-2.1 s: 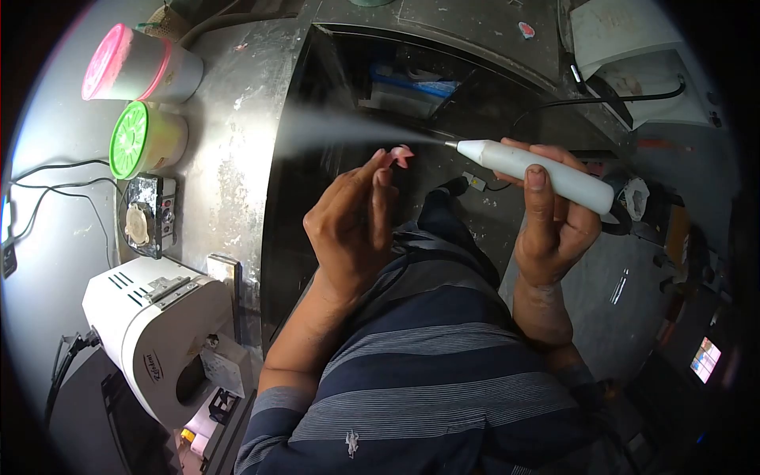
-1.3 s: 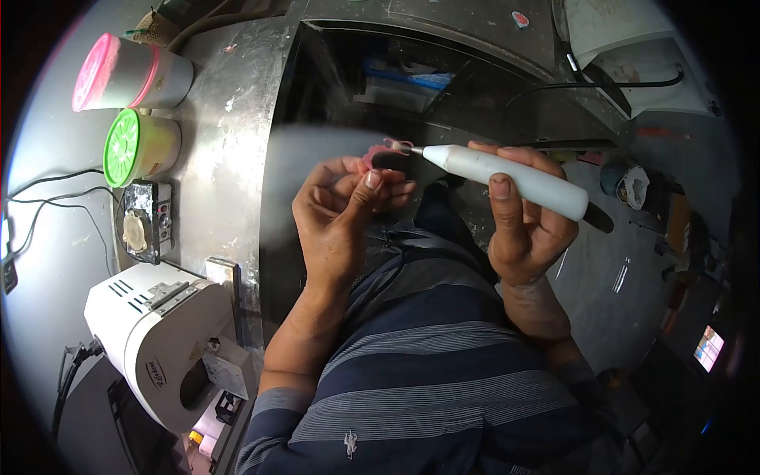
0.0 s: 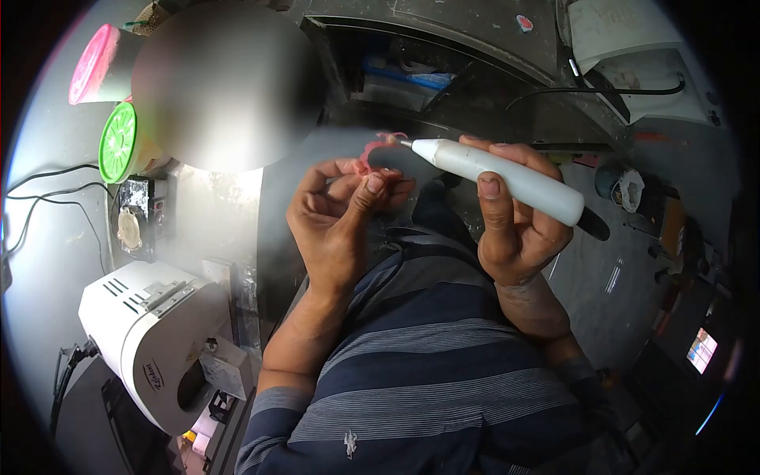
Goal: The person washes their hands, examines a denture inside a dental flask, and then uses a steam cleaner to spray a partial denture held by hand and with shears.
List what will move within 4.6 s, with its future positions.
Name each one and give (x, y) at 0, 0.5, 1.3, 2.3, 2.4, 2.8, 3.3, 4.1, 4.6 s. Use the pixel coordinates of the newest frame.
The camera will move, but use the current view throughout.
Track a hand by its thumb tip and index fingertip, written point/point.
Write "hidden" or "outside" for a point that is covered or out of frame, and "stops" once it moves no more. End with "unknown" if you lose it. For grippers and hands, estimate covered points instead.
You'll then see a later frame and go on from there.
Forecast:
pink partial denture with white teeth: (374, 151) (383, 163) (375, 162) (363, 163) (364, 163) (362, 163) (359, 162) (375, 163) (369, 172)
white steam cleaner handpiece: (498, 178) (522, 194) (511, 203) (510, 202) (511, 202) (508, 201) (509, 198) (518, 204) (532, 217)
left hand: (375, 177)/(366, 165) (375, 184)/(353, 173) (363, 191)/(338, 191) (361, 189)/(343, 178) (359, 191)/(340, 181) (360, 188)/(339, 183) (355, 188)/(339, 178) (370, 197)/(361, 189) (362, 181)/(389, 175)
right hand: (480, 179)/(498, 151) (517, 201)/(540, 163) (500, 218)/(527, 176) (497, 221)/(529, 171) (496, 222)/(529, 172) (497, 218)/(526, 172) (496, 216)/(525, 165) (504, 216)/(529, 176) (533, 227)/(548, 193)

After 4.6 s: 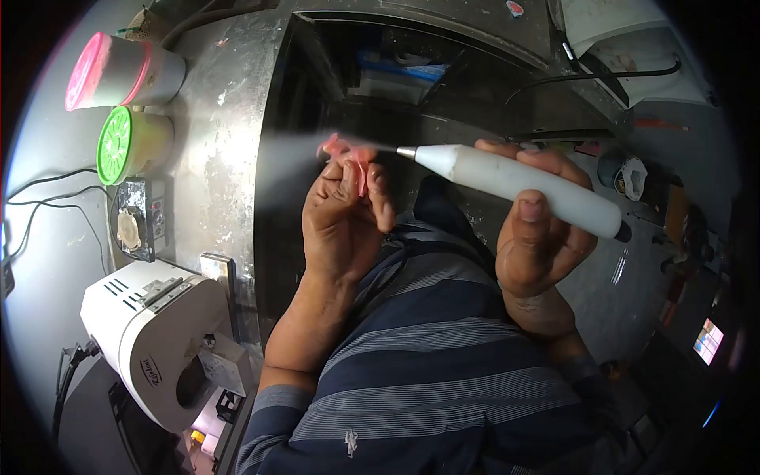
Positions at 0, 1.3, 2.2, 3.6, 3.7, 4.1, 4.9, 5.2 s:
pink partial denture with white teeth: (349, 154) (359, 142) (331, 151) (331, 155) (334, 153) (368, 163) (362, 130) (377, 139)
white steam cleaner handpiece: (518, 186) (477, 163) (473, 157) (537, 129) (539, 130) (548, 136) (552, 152) (541, 167)
left hand: (342, 163)/(370, 156) (349, 156)/(376, 153) (336, 155)/(362, 157) (306, 138)/(320, 135) (320, 138)/(327, 135) (341, 145)/(350, 140) (336, 152)/(343, 136) (344, 168)/(352, 141)
right hand: (520, 197)/(534, 159) (462, 172)/(480, 136) (469, 163)/(483, 125) (551, 125)/(544, 102) (551, 126)/(544, 104) (562, 134)/(555, 111) (565, 152)/(557, 125) (556, 170)/(542, 136)

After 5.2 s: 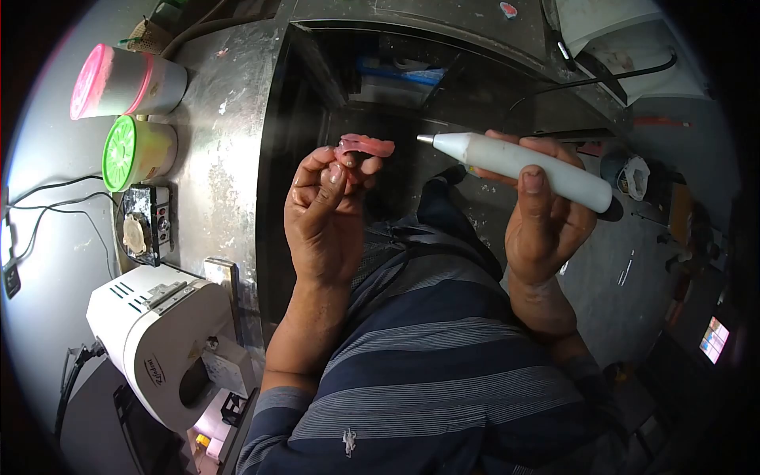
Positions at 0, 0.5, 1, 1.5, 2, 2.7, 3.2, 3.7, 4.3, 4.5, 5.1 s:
pink partial denture with white teeth: (365, 146) (360, 143) (374, 163) (360, 169) (360, 170) (364, 188) (387, 149) (374, 120) (376, 123) (368, 129) (362, 145)
white steam cleaner handpiece: (522, 167) (528, 185) (503, 211) (493, 211) (487, 211) (544, 162) (550, 146) (499, 145) (484, 132) (503, 131) (501, 135)
left hand: (333, 175)/(341, 149) (341, 177)/(357, 164) (367, 195)/(359, 186) (348, 200)/(344, 195) (342, 197)/(338, 196) (329, 171)/(358, 178) (377, 164)/(377, 161) (370, 150)/(367, 130) (368, 152)/(366, 135) (362, 156)/(360, 139) (358, 170)/(354, 158)
right hand: (537, 169)/(524, 137) (529, 187)/(536, 159) (502, 218)/(526, 186) (482, 218)/(510, 190) (473, 221)/(497, 184) (554, 160)/(552, 135) (557, 143)/(556, 121) (479, 146)/(492, 124) (466, 133)/(473, 116) (485, 131)/(493, 113) (485, 134)/(496, 115)

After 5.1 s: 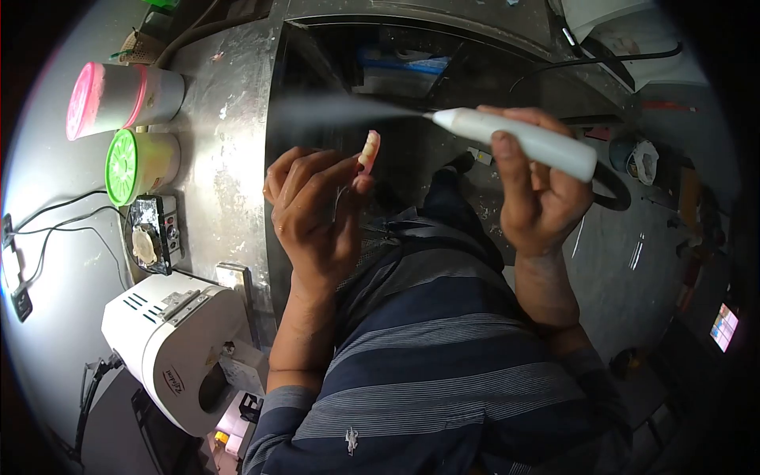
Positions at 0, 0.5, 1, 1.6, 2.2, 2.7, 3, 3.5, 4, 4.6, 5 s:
pink partial denture with white teeth: (369, 152) (361, 243) (362, 250) (372, 249) (367, 198) (352, 200) (348, 202) (345, 200) (353, 201) (362, 200) (358, 196)
white steam cleaner handpiece: (514, 140) (530, 123) (533, 123) (542, 131) (511, 250) (491, 260) (485, 260) (478, 257) (485, 246) (491, 255) (497, 254)
left hand: (366, 178)/(362, 167) (354, 285)/(351, 240) (356, 291)/(347, 250) (366, 284)/(349, 246) (375, 234)/(354, 212) (366, 236)/(344, 209) (362, 239)/(340, 211) (361, 240)/(339, 213) (365, 239)/(340, 213) (372, 235)/(350, 219) (370, 232)/(351, 216)
right hand: (498, 140)/(509, 118) (525, 118)/(528, 102) (530, 118)/(531, 103) (541, 126)/(543, 108) (519, 316)/(553, 224) (480, 329)/(521, 239) (469, 327)/(512, 237) (456, 319)/(502, 231) (466, 310)/(511, 217) (465, 309)/(513, 224) (479, 302)/(527, 218)

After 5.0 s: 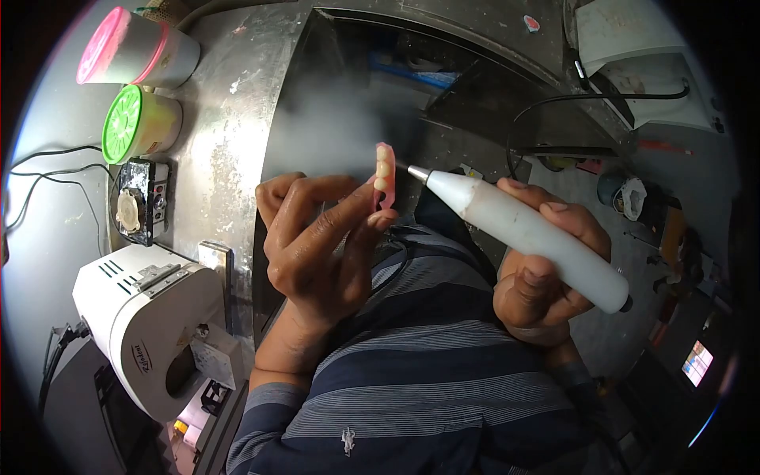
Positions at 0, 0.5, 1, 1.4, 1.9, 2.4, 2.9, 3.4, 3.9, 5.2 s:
pink partial denture with white teeth: (384, 175) (385, 173) (388, 160) (365, 222) (392, 240) (445, 57) outside stops
white steam cleaner handpiece: (526, 235) (554, 211) (523, 227) (553, 144) (555, 149) (601, 183) (620, 164) (592, 93) (571, 35) (556, 52)
left hand: (392, 210)/(376, 191) (390, 209)/(375, 189) (383, 196)/(375, 170) (363, 264)/(347, 220) (378, 284)/(379, 234) (448, 56)/(442, 61) (486, 32)/(489, 4) (311, 31)/(303, 30) (232, 27)/(233, 26) (257, 33)/(248, 38)
right hand: (506, 281)/(554, 206) (558, 238)/(582, 179) (499, 241)/(543, 191) (556, 139)/(552, 131) (558, 143)/(553, 138) (608, 179)/(601, 176) (625, 161)/(618, 160) (595, 89)/(590, 90) (575, 30)/(571, 36) (560, 43)/(557, 51)

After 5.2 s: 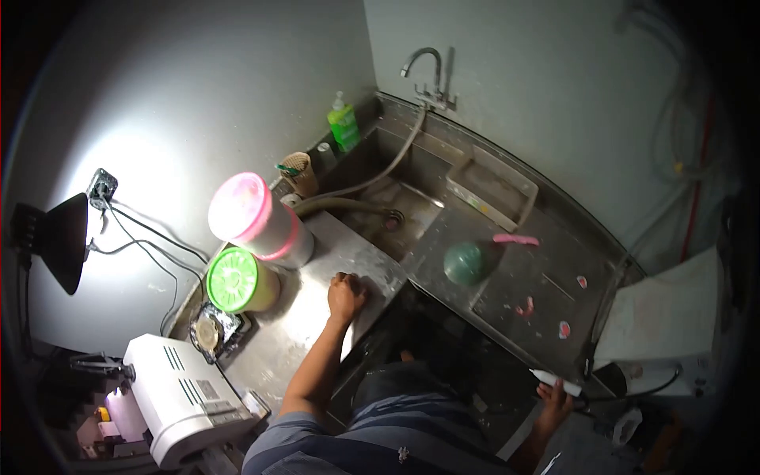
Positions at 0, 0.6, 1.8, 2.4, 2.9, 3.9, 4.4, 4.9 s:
white steam cleaner handpiece: (556, 382) (552, 329) (553, 373) (520, 323) (504, 337) (478, 328) (475, 327) (465, 327)
metal shears: hidden hidden hidden (493, 304) (487, 328) (455, 319) (450, 320) (439, 319)
left hand: (361, 283)/(353, 281) (316, 145)/(307, 153) (308, 121)/(306, 118) (458, 264)/(460, 261) (466, 311)/(458, 314) (438, 291)/(444, 312) (438, 308)/(434, 333) (430, 302)/(424, 323)
right hand: (561, 380)/(560, 378) (558, 330)/(560, 322) (561, 372)/(554, 370) (516, 315)/(522, 312) (489, 331)/(502, 330) (465, 322)/(472, 320) (464, 318)/(470, 317) (456, 316)/(463, 317)

